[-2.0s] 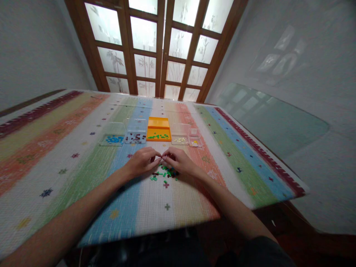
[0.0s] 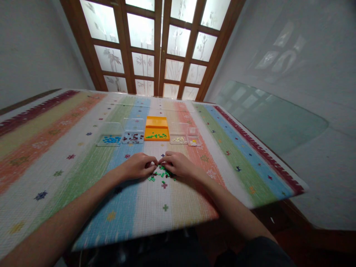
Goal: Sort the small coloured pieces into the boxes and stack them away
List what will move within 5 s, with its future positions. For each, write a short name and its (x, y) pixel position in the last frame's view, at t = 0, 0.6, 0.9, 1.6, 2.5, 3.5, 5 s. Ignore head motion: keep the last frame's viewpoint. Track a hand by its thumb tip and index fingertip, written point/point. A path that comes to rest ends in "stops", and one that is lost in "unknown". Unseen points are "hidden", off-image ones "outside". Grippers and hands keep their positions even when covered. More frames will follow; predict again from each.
dark red bead: hidden (160, 161) (160, 157) (130, 135) hidden hidden hidden
left hand: (155, 167)/(157, 170) (156, 164)/(158, 164) (158, 161)/(159, 161) (131, 136)/(131, 138) (150, 162)/(150, 162) (130, 138)/(130, 140) (156, 168)/(158, 169)
right hand: (164, 165)/(158, 167) (162, 161)/(161, 163) (162, 158)/(161, 161) (165, 154)/(163, 155) (173, 152)/(171, 154) (173, 154)/(170, 155) (164, 166)/(161, 168)

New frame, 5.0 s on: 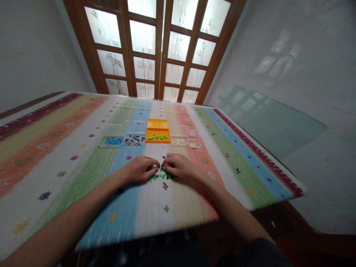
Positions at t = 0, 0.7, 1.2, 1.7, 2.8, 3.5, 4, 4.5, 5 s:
green bead: hidden hidden hidden hidden hidden hidden (155, 176) (149, 160) (143, 143)
left hand: (158, 169)/(159, 170) (154, 169)/(154, 169) (152, 164)/(153, 164) (153, 164)/(153, 163) (149, 149)/(150, 150) (152, 157)/(151, 159) (157, 181)/(152, 177) (153, 157)/(150, 159) (147, 143)/(143, 147)
right hand: (165, 168)/(162, 169) (165, 173)/(163, 171) (164, 171)/(163, 170) (166, 141)/(165, 140) (154, 149)/(151, 150) (158, 139)/(156, 139) (165, 136)/(163, 133) (159, 136)/(154, 135) (145, 144)/(144, 144)

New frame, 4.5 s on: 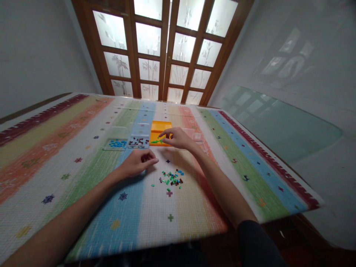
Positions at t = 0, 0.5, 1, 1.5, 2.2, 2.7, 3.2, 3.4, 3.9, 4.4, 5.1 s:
green bead: (153, 164) (147, 147) (149, 148) (149, 147) hidden hidden hidden hidden hidden hidden hidden
left hand: (157, 161)/(154, 163) (152, 147)/(148, 150) (149, 145)/(149, 150) (152, 146)/(147, 153) (157, 157)/(157, 161) (161, 179)/(162, 177) (163, 175)/(165, 177) (162, 174)/(164, 177) (157, 171)/(157, 172) (153, 172)/(153, 171) (149, 171)/(148, 170)
right hand: (163, 139)/(158, 138) (150, 147)/(148, 148) (150, 146)/(152, 147) (150, 149)/(149, 149) (163, 134)/(160, 130) (171, 164)/(168, 162) (170, 172)/(167, 171) (168, 173)/(165, 170) (163, 174)/(162, 172) (161, 162)/(158, 163) (163, 166)/(160, 165)

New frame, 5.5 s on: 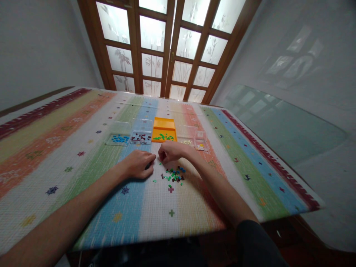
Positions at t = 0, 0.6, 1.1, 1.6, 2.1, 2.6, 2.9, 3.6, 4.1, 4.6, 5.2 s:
left hand: (151, 167)/(150, 167) (151, 167)/(150, 167) (151, 167)/(150, 167) (151, 167)/(150, 167) (151, 166)/(151, 167) (151, 166)/(150, 167) (151, 166)/(150, 166) (153, 167)/(151, 170) (157, 183)/(152, 178) (156, 162)/(151, 165) (154, 163)/(152, 165)
right hand: (165, 162)/(162, 162) (165, 161)/(161, 162) (163, 164)/(160, 164) (162, 163)/(163, 160) (175, 137)/(174, 138) (176, 138)/(173, 138) (176, 142)/(173, 141) (180, 169)/(178, 171) (178, 169)/(176, 169) (173, 165)/(169, 165) (177, 170)/(171, 172)

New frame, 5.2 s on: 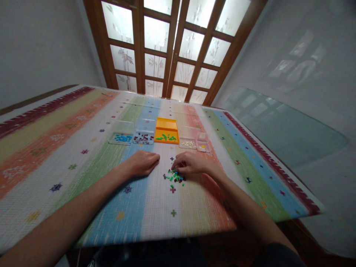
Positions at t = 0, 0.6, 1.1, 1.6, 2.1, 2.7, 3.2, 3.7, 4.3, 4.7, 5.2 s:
green bead: (172, 170) (170, 141) hidden hidden hidden hidden hidden hidden hidden hidden hidden
left hand: (157, 163)/(154, 165) (159, 160)/(156, 163) (159, 161)/(156, 162) (162, 164)/(158, 166) (162, 165)/(159, 166) (162, 164)/(161, 165) (165, 167)/(163, 169) stops
right hand: (178, 170)/(173, 172) (173, 142)/(170, 142) (178, 141)/(174, 141) (186, 171)/(180, 170) (185, 173)/(183, 171) (189, 174)/(186, 173) (187, 171)/(187, 172) (192, 173)/(188, 172) (192, 174)/(189, 174) (192, 173)/(187, 171) (182, 170)/(182, 170)

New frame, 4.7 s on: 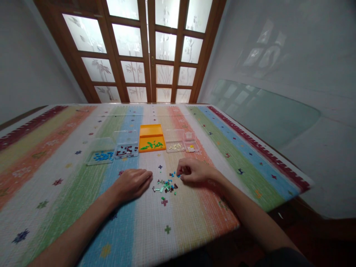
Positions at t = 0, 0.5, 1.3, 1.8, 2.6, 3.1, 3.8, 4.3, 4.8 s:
blue bead: hidden (171, 175) (161, 180) (154, 173) (97, 152) hidden hidden hidden hidden
left hand: (151, 178)/(150, 180) (152, 178)/(151, 181) (161, 185)/(161, 183) (153, 175)/(152, 174) (95, 152)/(95, 151) (90, 148)/(89, 148) (126, 163)/(127, 167) (134, 168)/(135, 172) (139, 172)/(139, 174)
right hand: (184, 177)/(179, 176) (172, 177)/(173, 177) (162, 184)/(164, 187) (168, 172)/(166, 175) (177, 171)/(176, 174) (178, 175)/(175, 176) (181, 178)/(177, 178) (183, 177)/(179, 176) (181, 175)/(180, 175)

